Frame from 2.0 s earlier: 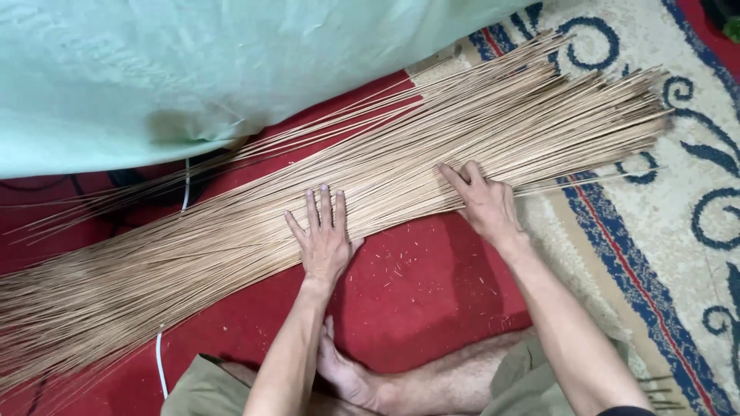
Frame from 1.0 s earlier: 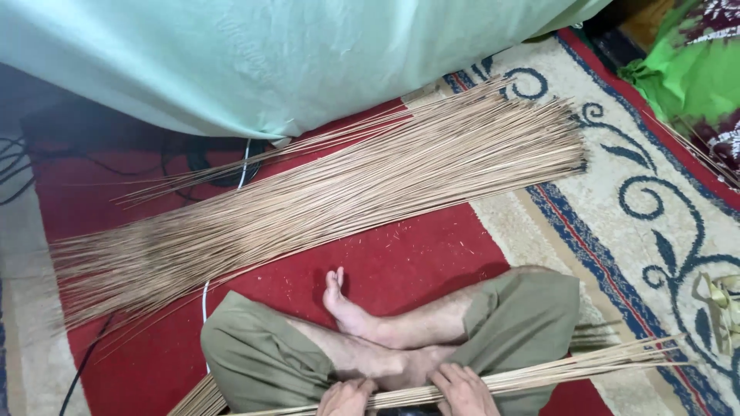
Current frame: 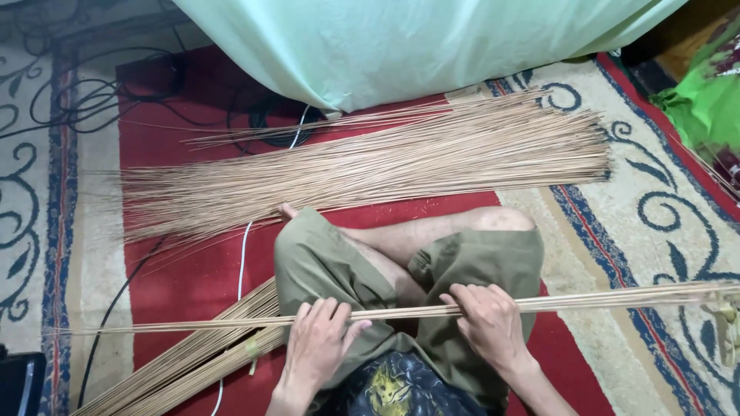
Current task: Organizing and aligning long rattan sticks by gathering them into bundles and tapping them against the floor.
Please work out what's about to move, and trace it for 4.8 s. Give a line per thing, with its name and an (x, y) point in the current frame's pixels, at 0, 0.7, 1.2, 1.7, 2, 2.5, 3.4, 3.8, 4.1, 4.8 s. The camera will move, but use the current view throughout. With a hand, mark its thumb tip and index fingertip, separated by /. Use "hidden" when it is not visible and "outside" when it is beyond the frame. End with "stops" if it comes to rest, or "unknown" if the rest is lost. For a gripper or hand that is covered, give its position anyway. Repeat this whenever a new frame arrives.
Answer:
slim bundle of rattan sticks: (405, 312) (397, 289) (401, 289) (391, 287) (391, 287) (391, 287) (391, 287) (391, 287) (396, 294) (393, 302)
single thin rattan stick: hidden hidden hidden hidden hidden hidden (403, 184) (401, 275) hidden hidden
left hand: (370, 321)/(346, 318) (363, 298)/(351, 292) (371, 307)/(354, 281) (354, 229)/(348, 215) (355, 202)/(351, 193) (359, 204)/(357, 196) (359, 181)/(361, 179) (340, 283)/(340, 273) (340, 298)/(339, 292) (358, 229)/(355, 216)
right hand: (447, 296)/(457, 294) (448, 290)/(444, 274) (437, 308)/(444, 264) (435, 237)/(437, 224) (433, 199)/(430, 188) (431, 190)/(431, 185) (468, 193)/(469, 190) (476, 279)/(477, 271) (470, 295)/(467, 288) (426, 217)/(427, 208)

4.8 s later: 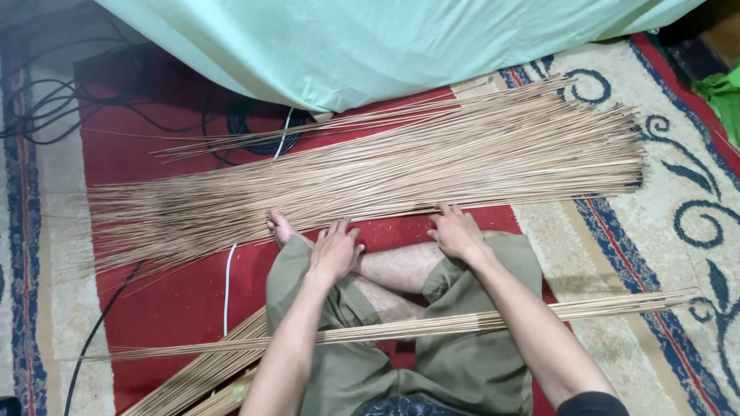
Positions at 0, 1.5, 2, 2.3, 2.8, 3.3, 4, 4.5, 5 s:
single thin rattan stick: hidden hidden hidden (401, 214) (402, 311) hidden hidden hidden hidden
left hand: (359, 250)/(356, 235) (361, 241)/(354, 213) (358, 230)/(358, 206) (354, 244)/(351, 222) (350, 323)/(351, 305) (348, 342)/(348, 329) (351, 292)/(345, 278) (366, 249)/(359, 234) (365, 247)/(358, 232)
right hand: (432, 233)/(432, 222) (426, 230)/(433, 213) (433, 223)/(438, 205) (444, 228)/(448, 214) (465, 324)/(465, 311) (462, 346)/(464, 329) (449, 284)/(452, 274) (424, 229)/(429, 223) (425, 230)/(430, 226)

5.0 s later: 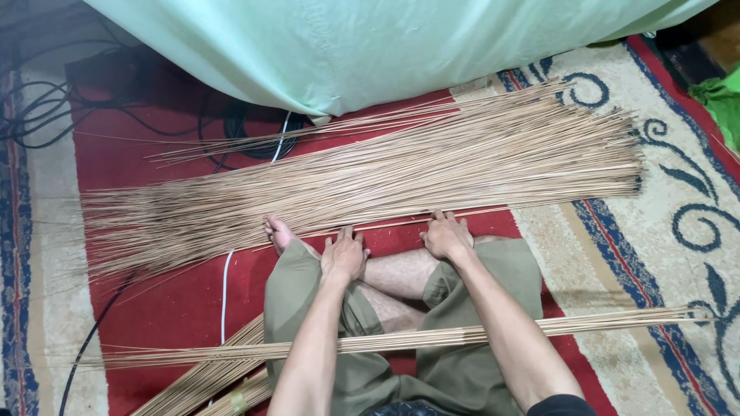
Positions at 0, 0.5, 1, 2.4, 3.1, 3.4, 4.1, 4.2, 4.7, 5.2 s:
slim bundle of rattan sticks: (400, 341) (400, 341) (400, 341) (415, 339) (410, 342) (409, 353) stops
single thin rattan stick: (395, 224) (396, 222) (397, 231) (415, 330) hidden hidden hidden hidden hidden hidden
left hand: (366, 252)/(359, 236) (364, 253)/(355, 233) (345, 237)/(352, 223) (348, 342)/(348, 336) (348, 340)/(344, 328) (354, 271)/(351, 264) (359, 250)/(355, 233) (359, 248)/(355, 232) (356, 247)/(355, 231) (358, 238)/(354, 233)
right hand: (426, 235)/(432, 231) (426, 233)/(432, 223) (437, 230)/(428, 229) (490, 328)/(491, 322) (474, 330)/(477, 323) (451, 267)/(454, 263) (421, 240)/(423, 221) (420, 239)/(422, 221) (421, 240)/(425, 220) (426, 234)/(423, 225)

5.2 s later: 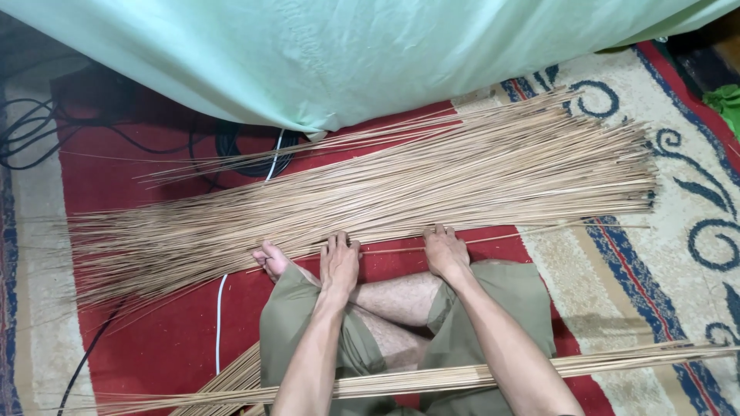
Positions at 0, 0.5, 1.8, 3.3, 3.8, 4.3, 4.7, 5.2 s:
slim bundle of rattan sticks: (410, 381) (410, 381) (410, 381) (410, 381) (410, 381) (421, 408) (416, 414) outside
single thin rattan stick: (393, 250) (409, 236) hidden hidden hidden hidden hidden hidden
single thin rattan stick: hidden hidden hidden (417, 243) (433, 362) hidden hidden hidden
left hand: (359, 257)/(355, 251) (371, 241)/(371, 236) (359, 356)/(351, 349) (376, 250)/(375, 247) (379, 381)/(374, 372) (370, 400)/(360, 395) (361, 390)/(353, 394) (365, 279)/(361, 265)
right hand: (431, 251)/(428, 241) (460, 236)/(447, 230) (470, 337)/(468, 322) (461, 240)/(460, 235) (504, 361)/(500, 348) (460, 393)/(469, 375) (452, 386)/(465, 375) (442, 258)/(444, 245)

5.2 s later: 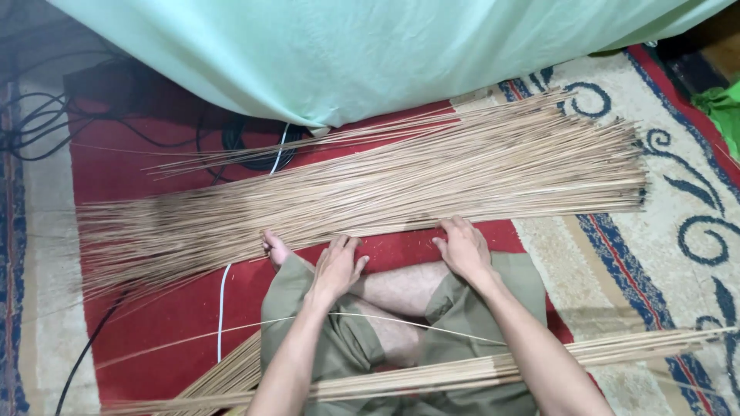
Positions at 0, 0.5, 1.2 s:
left hand: (363, 259)/(359, 246) (376, 266)/(369, 237) (373, 249)/(368, 246)

